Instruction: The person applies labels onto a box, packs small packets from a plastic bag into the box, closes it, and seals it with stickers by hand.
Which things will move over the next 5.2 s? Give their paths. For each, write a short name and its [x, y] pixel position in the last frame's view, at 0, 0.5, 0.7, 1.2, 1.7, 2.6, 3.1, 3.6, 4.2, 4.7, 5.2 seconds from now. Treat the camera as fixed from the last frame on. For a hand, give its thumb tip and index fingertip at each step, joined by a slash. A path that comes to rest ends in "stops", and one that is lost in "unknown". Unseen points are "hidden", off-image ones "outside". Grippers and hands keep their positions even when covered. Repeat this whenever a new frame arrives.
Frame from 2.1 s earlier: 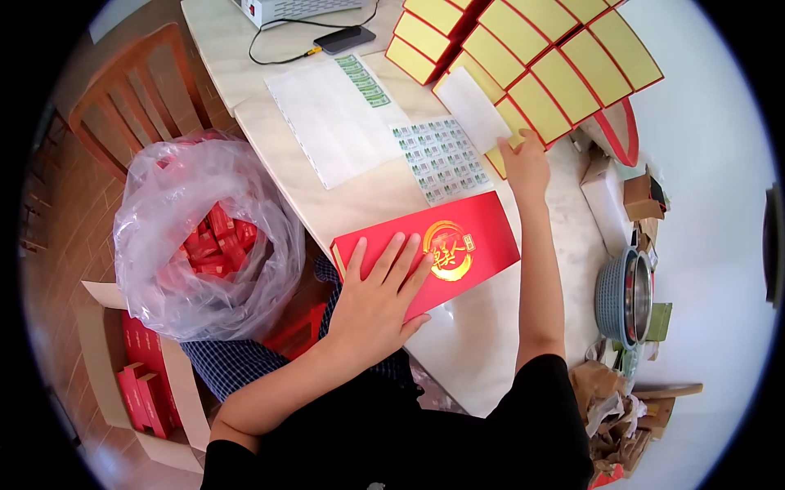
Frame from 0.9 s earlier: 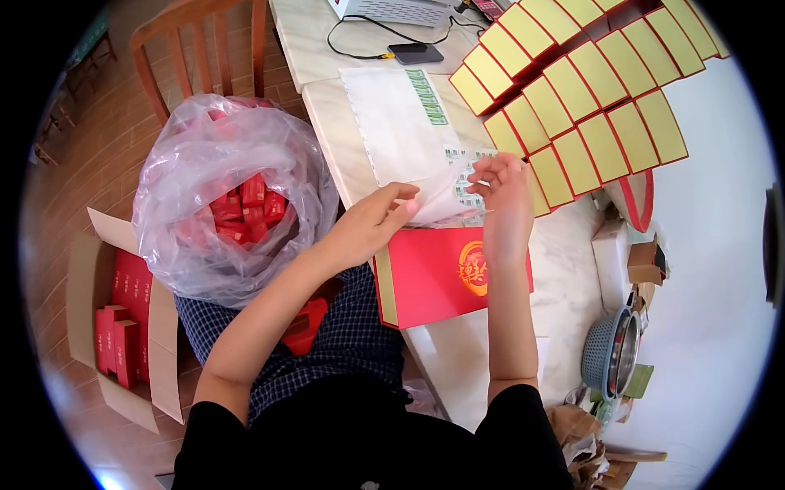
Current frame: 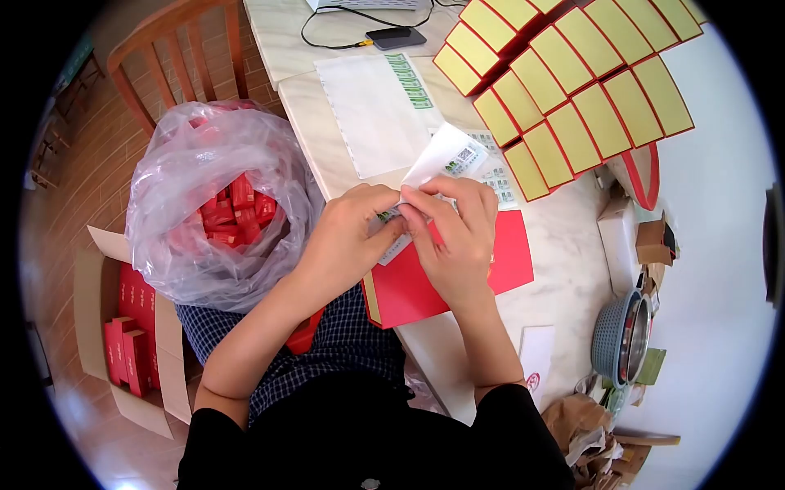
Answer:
red gift box with gold emblem: [449, 269] [449, 269] [449, 269] [449, 269] [449, 269] [449, 269] [440, 265] [442, 263] [441, 266] [551, 229] [479, 252]
white backing sheet with a row of QR labels: [429, 178] [405, 174] [318, 135] [329, 318] [333, 307] [334, 307] [334, 307] [300, 273] [337, 342] [347, 301] [339, 179]
white QR code label: [392, 245] [382, 256] [431, 212] [385, 240] [383, 237] [382, 238] [384, 236] [383, 236] [383, 236] hidden hidden
left hand: [402, 222]/[410, 200] [378, 173]/[375, 190] [282, 143]/[295, 130] [331, 268]/[353, 251] [337, 265]/[355, 243] [341, 275]/[372, 249] [343, 271]/[373, 243] [284, 211]/[297, 189] [350, 300]/[369, 297] [359, 243]/[370, 227] [340, 124]/[341, 119]
right hand: [410, 209]/[411, 192] [390, 237]/[386, 224] [452, 213]/[455, 209] [400, 234]/[405, 232] [396, 232]/[402, 228] [395, 234]/[401, 228] [422, 230]/[423, 202] [377, 292]/[403, 234] [388, 338]/[387, 298] [620, 255]/[631, 240] [571, 254]/[581, 251]

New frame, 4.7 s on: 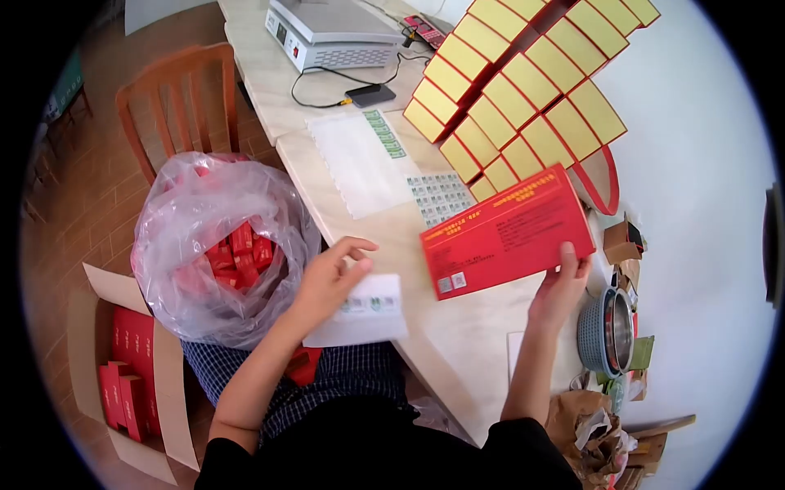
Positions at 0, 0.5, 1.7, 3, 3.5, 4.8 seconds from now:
red gift box with gold emblem: [508, 233] [458, 270] [458, 270] [458, 270] [461, 266] [466, 265]
white backing sheet with a row of QR labels: [358, 311] [329, 224] [364, 206] [392, 137] stops
green and white sticker: hidden hidden [400, 149] [451, 259] [473, 287] [465, 290]
left hand: [363, 264]/[371, 252] [335, 174]/[336, 169] [385, 174]/[393, 164] [436, 264]/[435, 255] [435, 304]/[449, 292] [439, 324]/[462, 293]
right hand: [569, 243]/[578, 232] [536, 259]/[545, 256] [396, 154]/[399, 152] [452, 264]/[463, 243] [470, 286]/[472, 281] [485, 269]/[482, 261]

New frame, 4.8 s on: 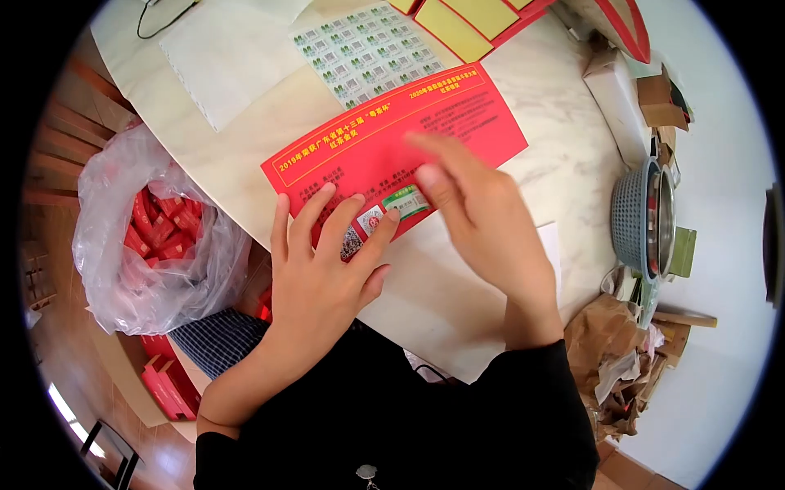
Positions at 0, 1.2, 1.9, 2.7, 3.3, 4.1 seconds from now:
left hand: [371, 270]/[391, 218] [288, 192]/[259, 146] [270, 442]/[86, 207] [337, 257]/[338, 225] [320, 281]/[324, 251] [180, 392]/[171, 395]
right hand: [426, 168]/[422, 148] [516, 141]/[508, 130] outside/[672, 294] unknown

